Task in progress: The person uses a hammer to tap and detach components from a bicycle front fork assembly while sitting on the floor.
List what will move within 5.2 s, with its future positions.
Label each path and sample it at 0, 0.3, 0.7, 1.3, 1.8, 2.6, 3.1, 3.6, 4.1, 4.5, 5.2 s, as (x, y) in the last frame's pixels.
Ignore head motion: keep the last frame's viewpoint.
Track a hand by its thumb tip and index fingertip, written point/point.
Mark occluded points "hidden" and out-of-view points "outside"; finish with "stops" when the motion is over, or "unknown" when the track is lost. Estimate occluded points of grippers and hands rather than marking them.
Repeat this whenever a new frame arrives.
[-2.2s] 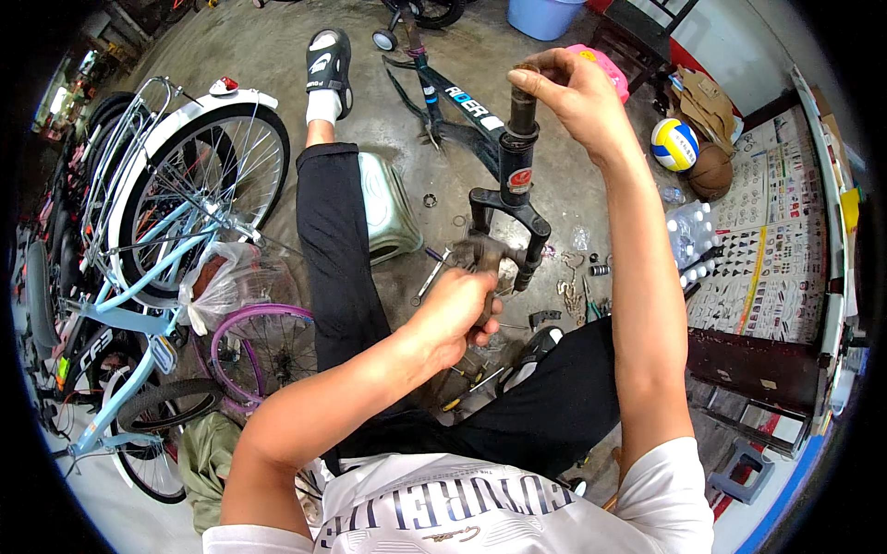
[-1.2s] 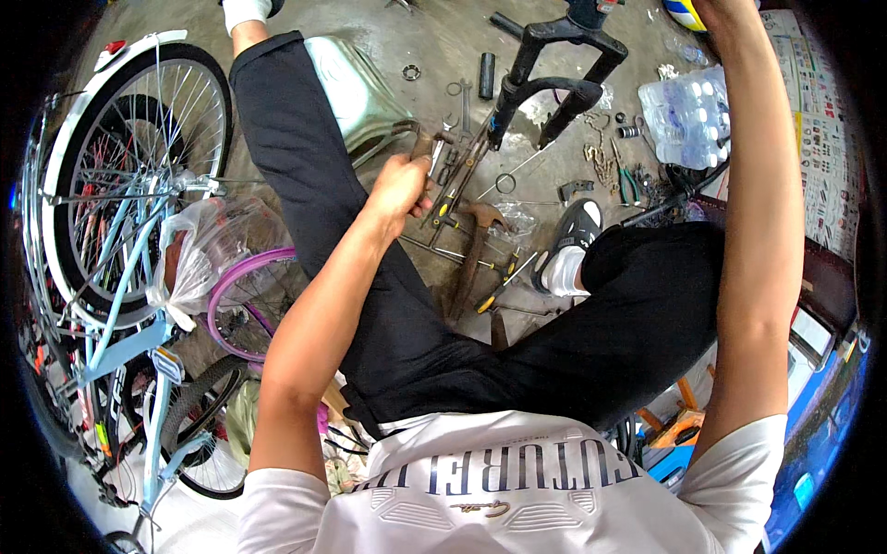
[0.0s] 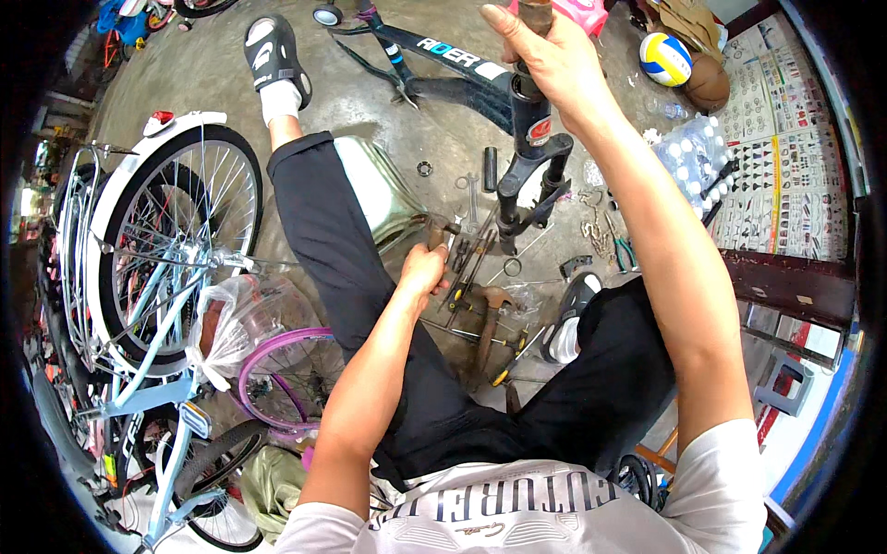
claw hammer with dark wooden handle: (435, 238) (445, 248) (439, 252) hidden hidden (482, 300) (479, 305) (471, 301) (474, 293) (476, 293) (481, 294)
large silver adjustable wrench: hidden hidden hidden hidden (574, 416) (674, 499) (824, 379) (658, 224) (626, 186) (613, 179) (609, 179)
left hand: (445, 246)/(443, 257) (452, 256)/(450, 267) (452, 261)/(448, 270) (455, 265)/(453, 271) (482, 307)/(481, 310) (486, 302)/(484, 308) (484, 302)/(486, 308) (479, 304)/(483, 312) (482, 297)/(488, 309) stops
right hand: (485, 14)/(502, 34) (493, 15)/(507, 26) (727, 71)/(702, 49) (529, 471)/(522, 475) (589, 415)/(580, 415) (643, 503)/(650, 498) unknown

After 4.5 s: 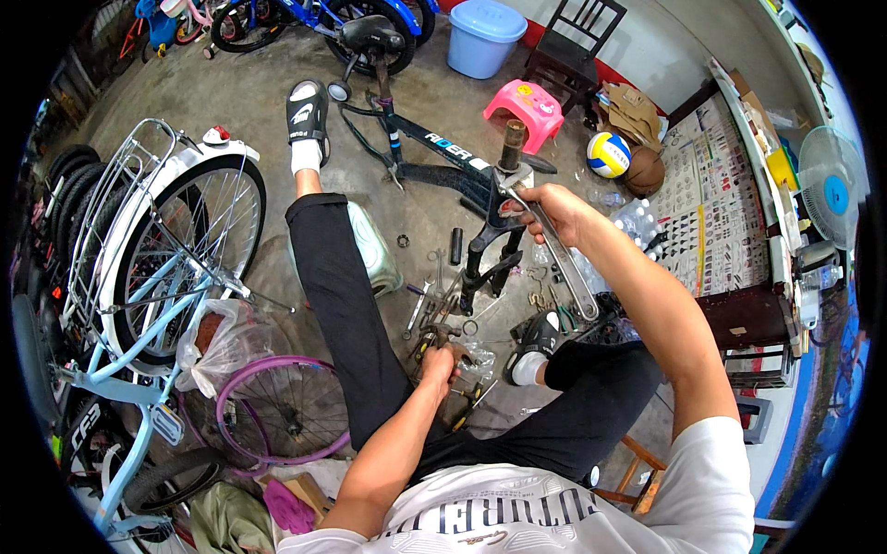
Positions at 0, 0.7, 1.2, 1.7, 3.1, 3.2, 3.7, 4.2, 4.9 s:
claw hammer with dark wooden handle: (442, 341) (446, 342) (445, 343) (450, 344) (485, 300) (491, 303) (500, 280) (496, 243) (454, 304)
left hand: (449, 344)/(454, 352) (452, 346)/(458, 355) (456, 345)/(461, 352) (461, 343)/(465, 349) (484, 302)/(500, 311) (490, 301)/(506, 310) (503, 275)/(513, 288) (497, 257)/(510, 269) (457, 295)/(466, 308)
right hand: (517, 186)/(513, 210) (512, 177)/(512, 207) (518, 183)/(514, 201) (517, 181)/(516, 200) (540, 239)/(540, 246) (537, 241)/(538, 248) (536, 248)/(539, 255) (536, 253)/(540, 257) (528, 254)/(530, 254)

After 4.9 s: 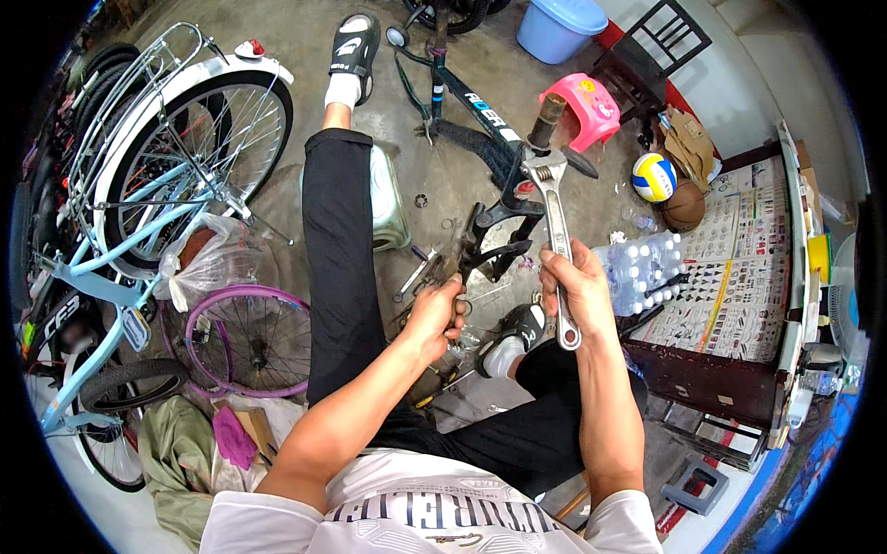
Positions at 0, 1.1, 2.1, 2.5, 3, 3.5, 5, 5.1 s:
claw hammer with dark wooden handle: (452, 281) (442, 263) (442, 267) (440, 275) (467, 326) (489, 273) (416, 279) (421, 254)
large silver adjustable wrench: (559, 247) (539, 228) (544, 220) (544, 225) (546, 224) (542, 218) (629, 197) (617, 201)
left hand: (458, 272)/(464, 289) (448, 259)/(456, 271) (451, 260)/(456, 268) (447, 261)/(453, 269) (484, 300)/(480, 310) (506, 248)/(510, 263) (434, 281)/(431, 291) (439, 267)/(433, 274)
right hand: (545, 253)/(548, 253) (526, 228)/(529, 236) (532, 223)/(535, 229) (528, 225)/(532, 230) (528, 222)/(532, 226) (530, 222)/(531, 223) (617, 189)/(614, 200) (604, 193)/(602, 206)

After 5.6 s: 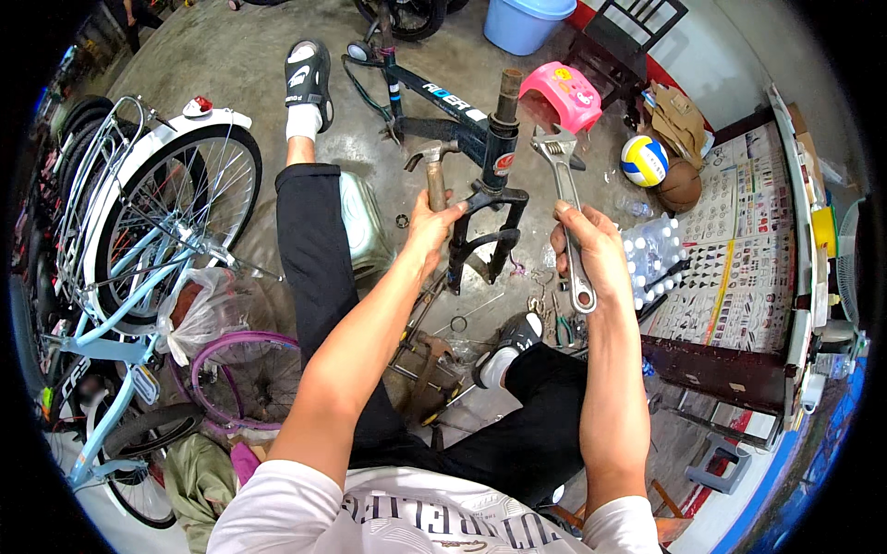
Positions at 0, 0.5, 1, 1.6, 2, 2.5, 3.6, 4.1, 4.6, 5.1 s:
claw hammer with dark wooden handle: (437, 187) (437, 197) (425, 244) (422, 330) (440, 343) stops
large silver adjustable wrench: (570, 217) (578, 217) (578, 219) (547, 280) (431, 258) (425, 275) (462, 261) stops
black bicycle frame with front fork: (499, 157) (490, 162) (484, 167) (484, 167) (484, 167) (488, 167) (518, 199) stops
left hand: (462, 207)/(446, 195) (465, 209)/(449, 200) (446, 257)/(434, 255) (442, 331)/(417, 325) (442, 232)/(443, 234) (438, 248)/(443, 247) (488, 265)/(480, 261) stops
right hand: (561, 204)/(559, 220) (570, 202)/(569, 216) (571, 207)/(571, 220) (538, 283)/(541, 289) (477, 235)/(489, 238) (481, 103)/(479, 98) (544, 194)/(539, 161) (548, 184)/(543, 162) (550, 179)/(549, 150) (551, 175)/(536, 147)

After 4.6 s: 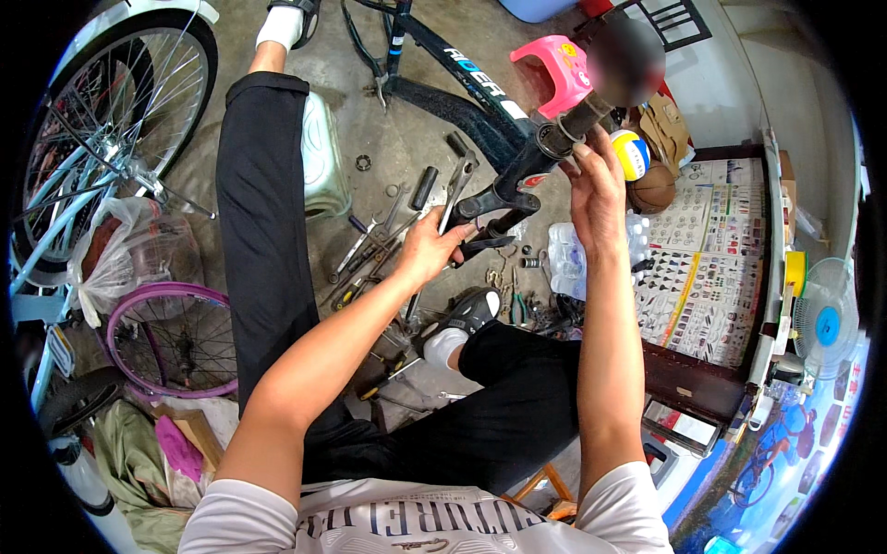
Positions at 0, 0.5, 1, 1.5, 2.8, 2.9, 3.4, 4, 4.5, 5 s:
claw hammer with dark wooden handle: (401, 314) (401, 314) (401, 314) (401, 314) (400, 315) (402, 313) (395, 297) (671, 324) (619, 298) (623, 258)
large silver adjustable wrench: (446, 215) (448, 216) (401, 255) (349, 267) (338, 282) stops
black bicycle frame with front fork: (529, 163) (533, 160) (535, 170) (547, 175) (547, 178) (549, 179) (551, 174) (567, 187) (534, 168) (523, 161)
left hand: (472, 227)/(461, 220) (471, 230)/(460, 222) (418, 243)/(404, 240) (345, 279)/(333, 265) (360, 315)/(347, 318) (363, 318)/(350, 321) (383, 291)/(365, 301) (585, 278)/(556, 255) (609, 89)/(589, 57) (586, 81)/(565, 59)
right hand: (585, 146)/(582, 116) (592, 142)/(571, 108) (620, 99)/(595, 74) (629, 97)/(601, 79) (619, 107)/(597, 78) (619, 106)/(595, 78) (624, 106)/(603, 87) (589, 257)/(553, 253) (563, 226)/(539, 231) (588, 204)/(562, 199)

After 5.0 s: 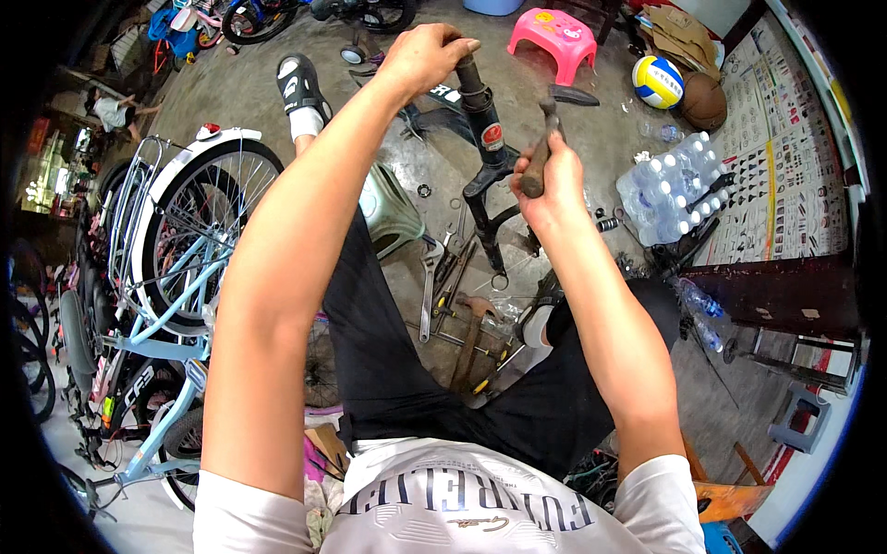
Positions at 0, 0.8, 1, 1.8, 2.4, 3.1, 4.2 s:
claw hammer with dark wooden handle: (542, 150) (519, 140) (558, 144) (563, 140) (536, 127) (511, 113) (413, 230)
black bicycle frame with front fork: (486, 129) (492, 120) (492, 122) (491, 122) (489, 122) (474, 115) (492, 124)
left hand: (474, 45)/(461, 39) (484, 43)/(468, 25) (480, 46)/(464, 27) (481, 43)/(467, 29) (473, 39)/(464, 30) (465, 30)/(462, 36) (407, 245)/(395, 257)
right hand: (552, 131)/(528, 140) (531, 125)/(516, 135) (561, 130)/(543, 138) (565, 123)/(547, 130) (545, 109)/(527, 121) (530, 91)/(508, 106) (521, 149)/(521, 168)

